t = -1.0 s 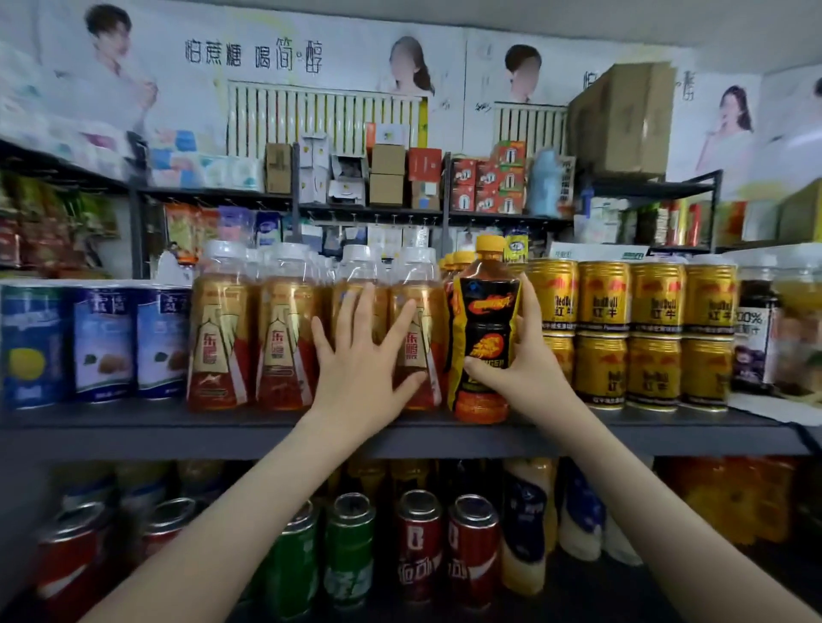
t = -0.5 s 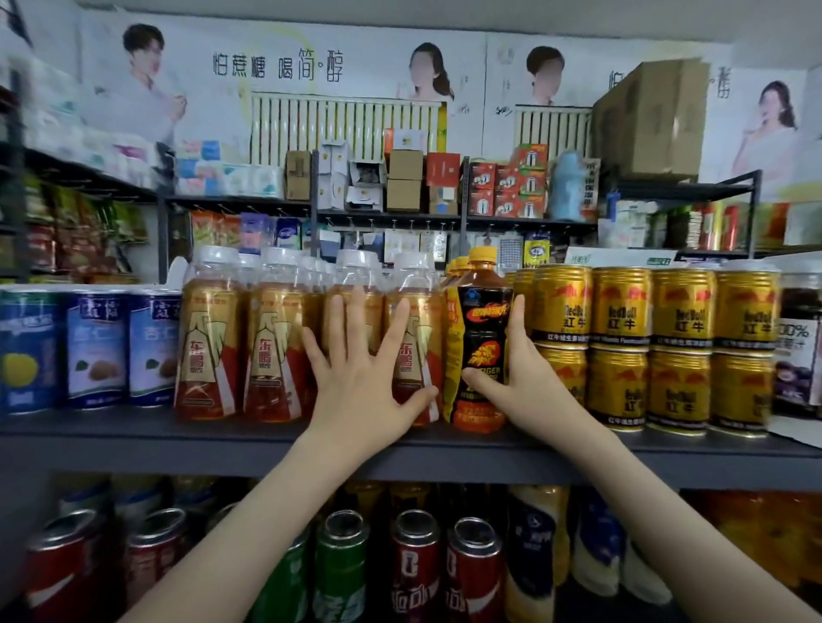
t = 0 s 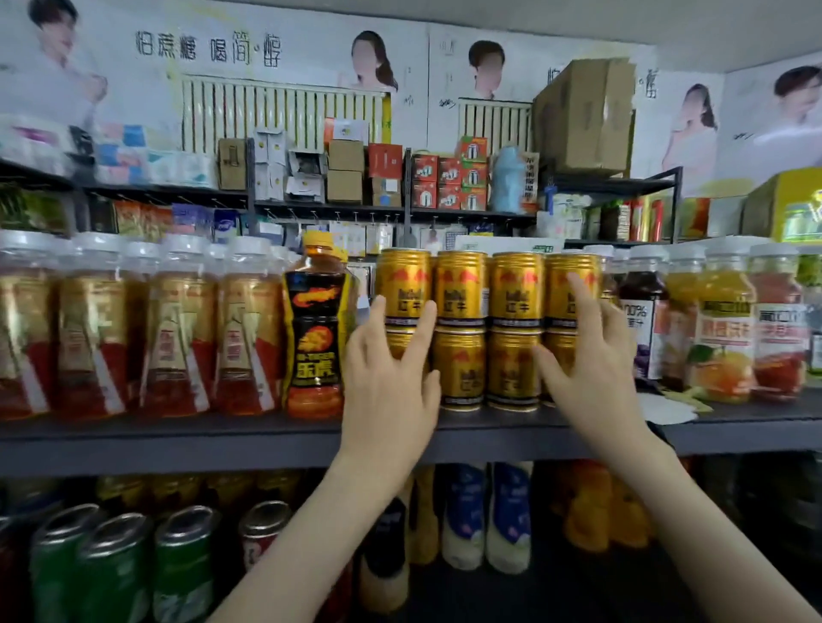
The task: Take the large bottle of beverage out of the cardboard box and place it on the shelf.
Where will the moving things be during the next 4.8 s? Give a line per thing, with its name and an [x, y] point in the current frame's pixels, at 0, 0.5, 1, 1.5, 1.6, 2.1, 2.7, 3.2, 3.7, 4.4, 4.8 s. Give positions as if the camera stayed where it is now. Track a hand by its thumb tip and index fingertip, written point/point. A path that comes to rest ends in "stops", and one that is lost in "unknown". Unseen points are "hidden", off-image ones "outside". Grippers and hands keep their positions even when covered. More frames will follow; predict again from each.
left hand: [433, 369]/[423, 299] [492, 374]/[432, 297] [492, 375]/[432, 299] [479, 382]/[482, 303] [482, 378]/[485, 305] [479, 377]/[484, 298] [493, 373]/[485, 302] [614, 363]/[548, 285] [541, 376]/[515, 321] [431, 369]/[411, 288] [428, 374]/[406, 287]
right hand: [537, 345]/[570, 275] [559, 361]/[607, 274] [534, 357]/[580, 288] [509, 372]/[540, 296] [512, 381]/[533, 302] [549, 356]/[589, 272] [559, 349]/[606, 275] [567, 306]/[561, 299] [549, 349]/[589, 287] [447, 380]/[464, 301] [450, 378]/[462, 301]

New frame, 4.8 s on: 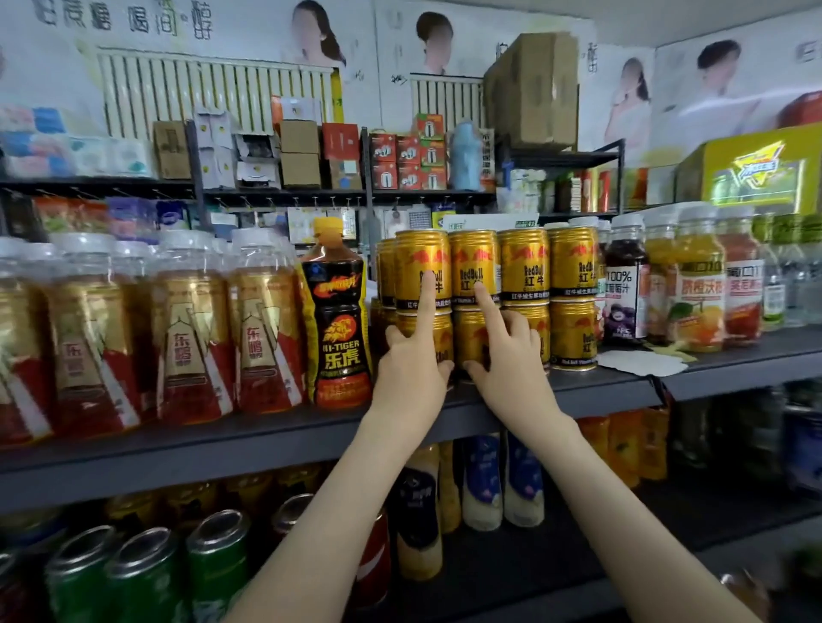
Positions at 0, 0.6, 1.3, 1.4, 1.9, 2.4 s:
left hand: [452, 352]/[431, 268] [185, 396]/[149, 315] [219, 404]/[184, 310] [221, 405]/[181, 311] [104, 370]/[51, 291] [114, 400]/outside
right hand: [471, 355]/[479, 278] [264, 396]/[273, 304] [239, 381]/[238, 289] [238, 381]/[236, 289] [203, 387]/[201, 293] [153, 432]/[153, 319]

